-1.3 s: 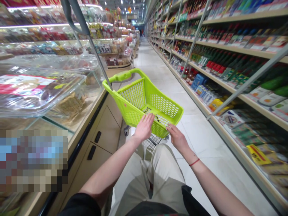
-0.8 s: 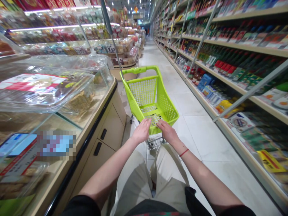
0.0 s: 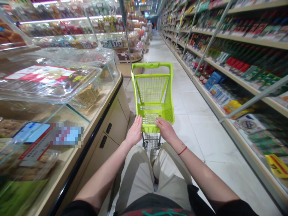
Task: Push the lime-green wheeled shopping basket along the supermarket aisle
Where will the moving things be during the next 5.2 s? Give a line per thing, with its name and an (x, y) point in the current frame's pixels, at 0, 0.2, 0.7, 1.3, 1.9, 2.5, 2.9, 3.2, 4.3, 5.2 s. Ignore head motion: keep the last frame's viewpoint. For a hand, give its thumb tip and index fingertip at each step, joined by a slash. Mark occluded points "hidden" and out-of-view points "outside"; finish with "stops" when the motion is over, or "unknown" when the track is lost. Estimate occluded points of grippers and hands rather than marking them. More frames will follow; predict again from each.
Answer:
small whitish wipe: (157, 121) (142, 119) (156, 124) (152, 125) (145, 124) (167, 125) (144, 124) (166, 125) (153, 126) (146, 126)
left hand: (138, 132)/(142, 117) (137, 132)/(141, 117) (139, 132)/(142, 118) (139, 132)/(142, 119) (140, 135)/(143, 121) (139, 136)/(142, 121) (139, 136)/(141, 121) (138, 136)/(141, 121) (138, 136)/(141, 121) (139, 137)/(143, 123)
right hand: (161, 126)/(153, 121) (145, 125)/(140, 119) (159, 129)/(152, 124) (157, 130)/(150, 125) (149, 130)/(142, 123) (172, 130)/(163, 124) (150, 130)/(143, 125) (173, 130)/(163, 124) (158, 131)/(150, 126) (152, 131)/(145, 125)

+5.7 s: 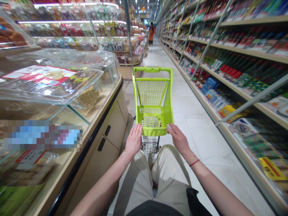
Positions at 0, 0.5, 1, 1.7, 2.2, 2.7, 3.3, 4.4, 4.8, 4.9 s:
small whitish wipe: (168, 128) (144, 128) (160, 129) (149, 127) (155, 126) (156, 126) (145, 127) (154, 128) (161, 128) (153, 127)
right hand: (174, 134)/(165, 127) (148, 134)/(140, 128) (166, 135)/(157, 130) (150, 132)/(146, 128) (158, 133)/(152, 125) (162, 135)/(154, 126) (149, 133)/(142, 127) (160, 135)/(152, 127) (164, 134)/(157, 126) (157, 134)/(150, 126)

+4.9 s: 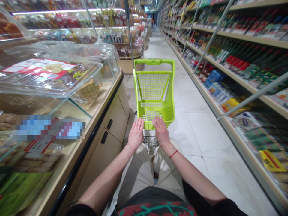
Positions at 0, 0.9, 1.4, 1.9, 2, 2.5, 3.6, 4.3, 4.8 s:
small whitish wipe: (154, 121) (158, 122) (148, 121) (157, 122) (150, 121) (156, 121) (155, 122) (146, 120) (162, 122)
right hand: (158, 127)/(151, 120) (162, 128)/(155, 120) (153, 128)/(146, 121) (161, 129)/(154, 120) (154, 128)/(147, 120) (162, 129)/(154, 121) (161, 129)/(152, 122) (150, 128)/(143, 120) (168, 129)/(159, 121)

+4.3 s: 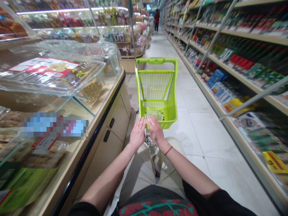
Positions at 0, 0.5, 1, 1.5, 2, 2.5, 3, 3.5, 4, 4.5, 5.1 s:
small whitish wipe: (148, 119) (164, 121) (158, 120) (157, 121) (158, 121) (149, 120) (168, 121) (148, 120) (167, 121) (151, 120) (163, 121)
left hand: (142, 133)/(145, 120) (140, 132)/(145, 119) (145, 133)/(145, 119) (147, 131)/(144, 119) (149, 132)/(145, 119) (148, 132)/(145, 119) (147, 133)/(145, 119) (146, 133)/(145, 119) stops
right hand: (152, 127)/(145, 119) (170, 128)/(161, 120) (162, 128)/(155, 119) (163, 128)/(155, 120) (163, 127)/(156, 119) (153, 128)/(146, 120) (172, 127)/(165, 119) (151, 127)/(144, 120) (172, 128)/(164, 121) (155, 127)/(148, 121) (169, 127)/(160, 122)

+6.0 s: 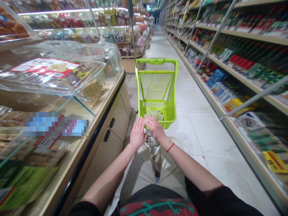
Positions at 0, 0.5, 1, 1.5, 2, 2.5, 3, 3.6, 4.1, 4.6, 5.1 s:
small whitish wipe: (146, 119) (170, 121) (146, 119) (166, 121) (168, 121) (150, 120) (170, 118) (172, 105) (171, 109) stops
left hand: (145, 133)/(144, 119) (145, 133)/(144, 119) (146, 133)/(144, 119) (147, 132)/(144, 119) (151, 114)/(146, 104) (149, 114)/(145, 106) (148, 116)/(146, 108) (148, 113)/(143, 103) stops
right hand: (150, 126)/(142, 120) (176, 127)/(167, 121) (152, 126)/(144, 120) (171, 127)/(162, 121) (174, 127)/(165, 122) (155, 126)/(148, 121) (175, 121)/(168, 117) (173, 108)/(169, 105) (173, 111)/(169, 107) stops

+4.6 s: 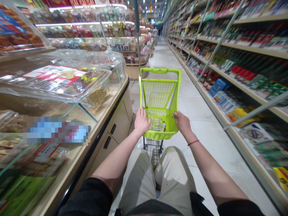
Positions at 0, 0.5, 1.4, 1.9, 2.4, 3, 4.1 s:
small whitish wipe: (174, 116) (174, 117) (174, 127) (173, 103) (174, 111) (176, 122) (152, 130)
right hand: (175, 117)/(171, 114) (175, 118)/(171, 116) (175, 127)/(171, 124) (172, 102)/(171, 102) (175, 112)/(172, 110) (177, 125)/(172, 121) (155, 135)/(148, 132)

